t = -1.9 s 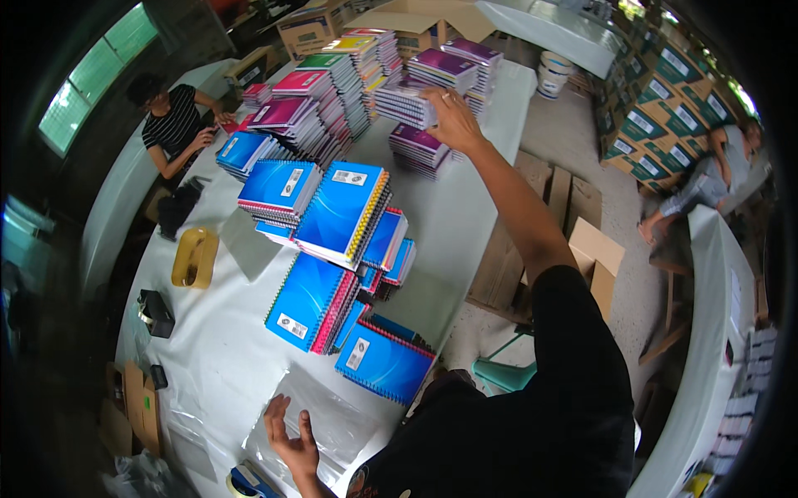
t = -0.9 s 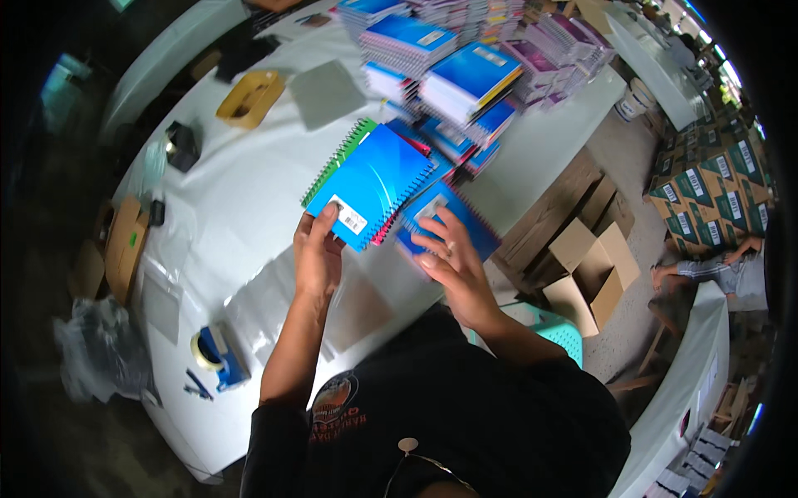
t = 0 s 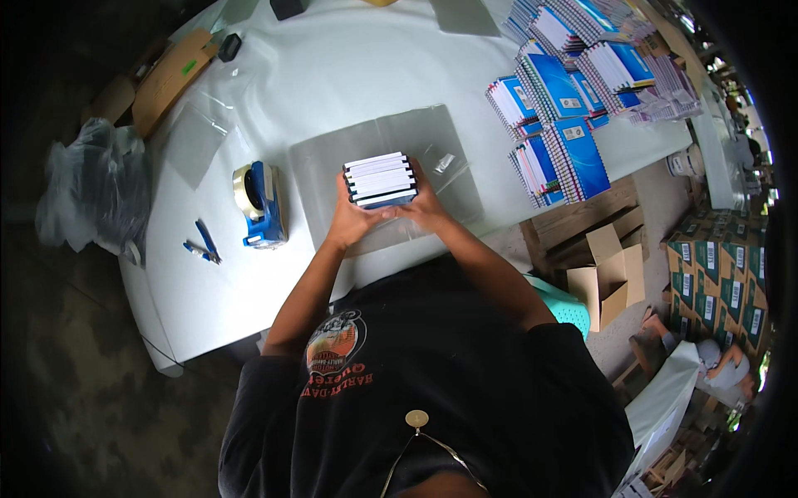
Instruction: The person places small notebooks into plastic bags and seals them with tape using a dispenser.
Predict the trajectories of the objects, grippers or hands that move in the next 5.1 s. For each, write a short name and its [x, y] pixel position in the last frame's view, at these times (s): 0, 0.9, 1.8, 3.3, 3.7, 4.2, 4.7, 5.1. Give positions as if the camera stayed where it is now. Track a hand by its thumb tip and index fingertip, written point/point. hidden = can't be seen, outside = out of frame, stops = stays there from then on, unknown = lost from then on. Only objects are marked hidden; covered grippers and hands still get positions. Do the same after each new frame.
blue spiral notebook stack with green coil: [379, 182] [346, 179] [384, 206] [384, 202] [390, 201] [396, 207] [391, 175] [393, 178]
left hand: [393, 211]/[358, 173] [377, 205]/[360, 186] [394, 223]/[387, 208] [398, 223]/[387, 204] [406, 224]/[398, 205] [393, 228]/[380, 200] [407, 198]/[400, 193] [407, 192]/[391, 213]
right hand: [381, 213]/[395, 158] [424, 242]/[419, 217] [399, 218]/[405, 173] [669, 61]/[626, 26] [677, 70]/[642, 38] [438, 240]/[395, 161] [402, 185]/[400, 183] [400, 181]/[404, 193]

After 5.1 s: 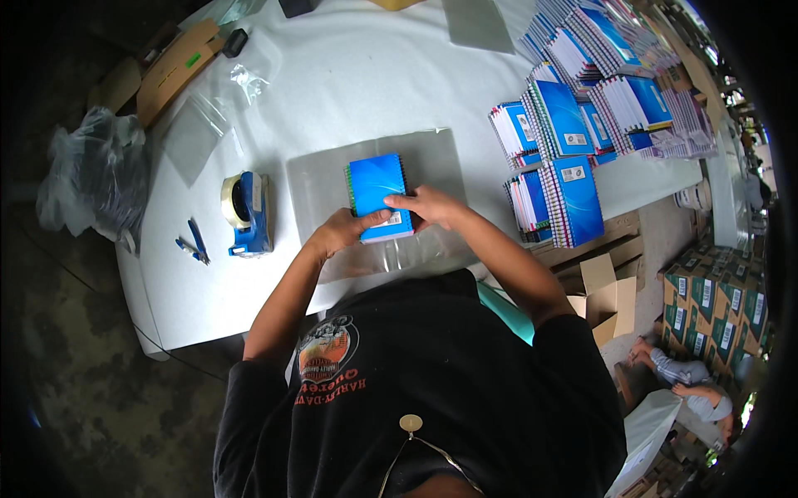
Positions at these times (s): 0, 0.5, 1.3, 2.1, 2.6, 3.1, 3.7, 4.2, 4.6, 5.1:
left hand: [390, 215]/[375, 229] [383, 214]/[352, 239] [358, 198]/[342, 177] [311, 215]/[294, 207] [314, 211]/[305, 211] [306, 195]/[302, 198] [335, 221]/[331, 227] [398, 223]/[398, 198] [348, 148]/[329, 123] [384, 139]/[373, 136]
right hand: [386, 201]/[392, 209] [389, 206]/[413, 204] [409, 194]/[414, 167] [454, 190]/[457, 187] [452, 193]/[457, 191] [443, 192]/[442, 192] [405, 200]/[413, 205] [393, 207]/[395, 215] [386, 211]/[402, 217] [385, 211]/[399, 216]

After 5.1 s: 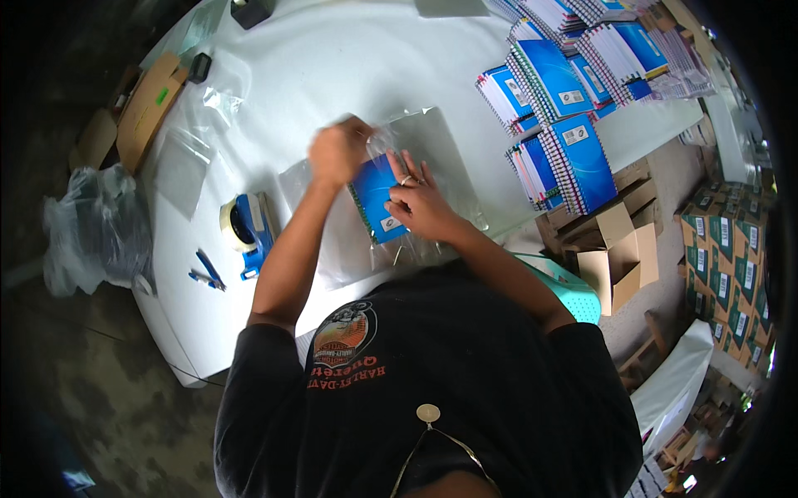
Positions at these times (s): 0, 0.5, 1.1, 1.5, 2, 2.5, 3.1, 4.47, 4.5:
blue spiral notebook stack with green coil: [382, 198] [381, 199] [388, 193] [391, 190] [393, 192] [381, 198] [361, 175] stops
clear plastic wrapping sheet: [384, 193] [384, 199] [389, 195] [392, 193] [394, 194] [381, 199] [361, 175] [359, 180] [360, 181]
left hand: [374, 132]/[363, 131] [383, 205]/[363, 166] [399, 284]/[399, 271] [251, 250]/[259, 251] [239, 232]/[247, 230] [351, 190]/[333, 183] [354, 193]/[340, 172] [281, 242]/[275, 232] [260, 247]/[252, 236]
right hand: [389, 206]/[405, 208] [384, 206]/[393, 206] [401, 212]/[406, 215] [406, 209]/[374, 169] [403, 212]/[372, 163] [381, 197]/[388, 119] [371, 157]/[370, 129] [380, 189]/[370, 188] [381, 189]/[371, 189]

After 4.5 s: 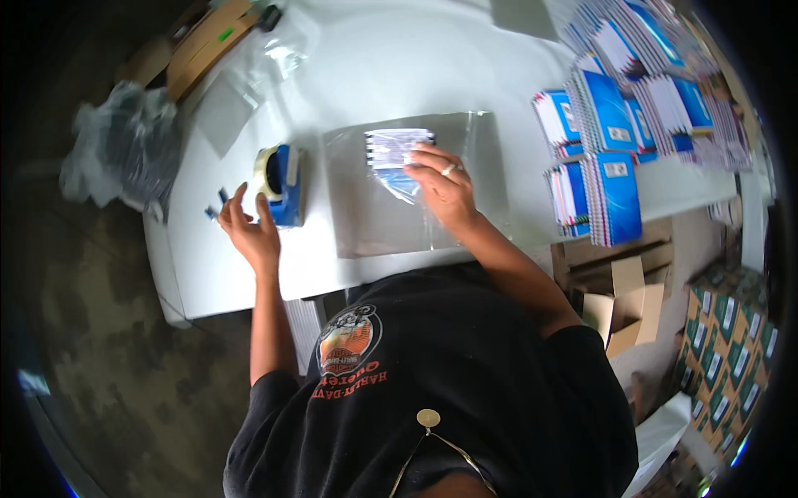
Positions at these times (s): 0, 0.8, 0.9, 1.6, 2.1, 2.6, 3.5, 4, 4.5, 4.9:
blue spiral notebook stack with green coil: [399, 157] [403, 154] [397, 155] [370, 153] [388, 160] [393, 152] [390, 148] [389, 150] [395, 146] [396, 149]
clear plastic wrapping sheet: [399, 161] [402, 158] [397, 157] [370, 153] [388, 156] [393, 151] [390, 148] [389, 150] [395, 146] [397, 146]
left hand: [283, 203]/[277, 190] [322, 173]/[345, 185] [401, 170]/[407, 195] [385, 209]/[386, 188] [362, 144]/[376, 140] [343, 185]/[313, 123] [377, 158]/[355, 133] [399, 173]/[394, 147] [384, 177]/[353, 122] [392, 135]/[391, 130]
right hand: [418, 173]/[410, 169] [423, 173]/[414, 174] [417, 174]/[408, 169] [398, 167]/[400, 91] [390, 143]/[380, 130] [419, 188]/[461, 114] [400, 136]/[403, 121] [401, 131]/[405, 117] [390, 181]/[384, 144] [390, 178]/[384, 152]

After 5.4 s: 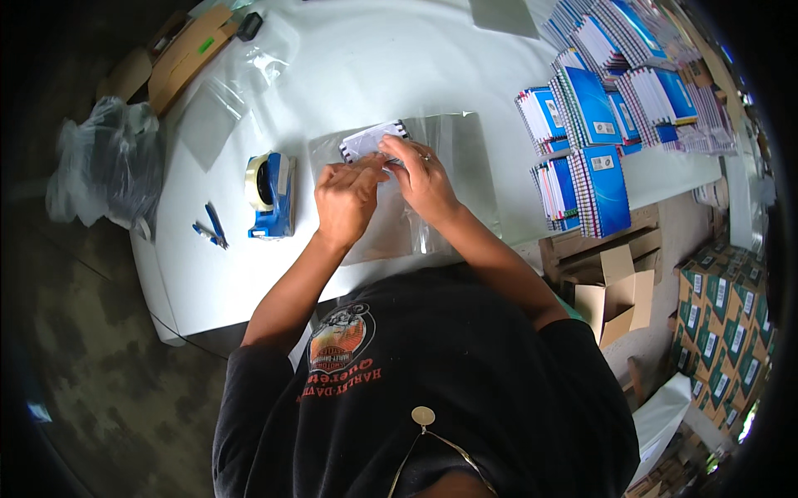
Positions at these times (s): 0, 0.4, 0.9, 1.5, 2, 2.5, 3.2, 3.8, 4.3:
blue spiral notebook stack with green coil: [373, 147] [380, 151] [379, 151] [377, 157] [377, 155] [379, 155] [367, 159] [414, 247] [505, 307]
clear plastic wrapping sheet: [373, 147] [380, 151] [380, 151] [377, 157] [379, 154] [381, 154] [366, 159] [415, 238] [500, 297]
left hand: [372, 177]/[382, 166] [248, 218]/[249, 219] [256, 259]/[261, 259] [372, 178]/[378, 201] [257, 208]/[257, 216] [246, 250]/[247, 252] [379, 180]/[372, 196] [391, 255]/[394, 229] [472, 295]/[515, 279]
right hand: [392, 165]/[385, 149] [397, 166]/[389, 166] [394, 166]/[388, 168] [392, 182]/[368, 161] [401, 168]/[375, 154] [393, 165]/[393, 140] [396, 185]/[374, 153] [421, 261]/[431, 197] [487, 332]/[523, 304]

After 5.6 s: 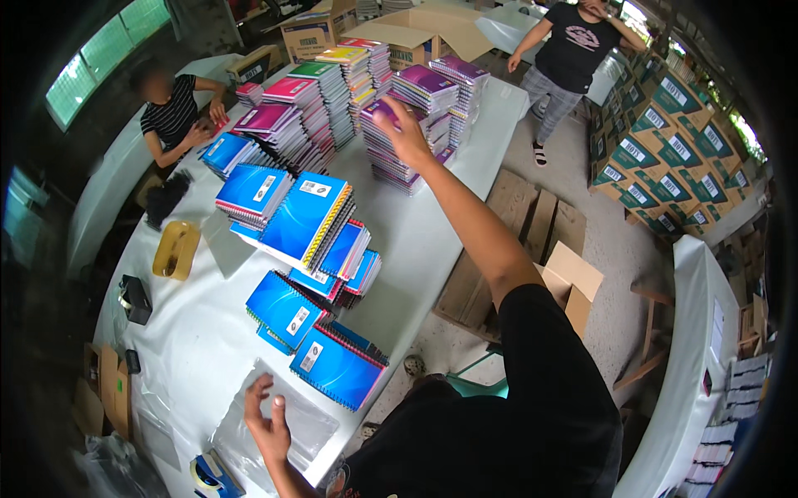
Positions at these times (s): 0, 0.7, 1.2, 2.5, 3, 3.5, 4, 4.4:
blue spiral notebook stack with red edge: [338, 366] [338, 366] [350, 355] [268, 451] [289, 446] [260, 431] stops
clear plastic wrapping sheet: [384, 120] [378, 143] [378, 143] hidden hidden hidden hidden hidden
left hand: [278, 393]/[267, 378] [248, 399]/[259, 378] [324, 337]/[319, 333] [292, 456]/[258, 442] [299, 453]/[276, 439] [265, 443]/[281, 450] [271, 441]/[274, 453] [259, 435]/[242, 425]
right hand: [374, 117]/[382, 99] [362, 185]/[378, 177] [331, 328]/[335, 309] [285, 466]/[265, 422] [301, 447]/[280, 421] [271, 437]/[297, 430] [273, 438]/[299, 422] [267, 424]/[264, 395]

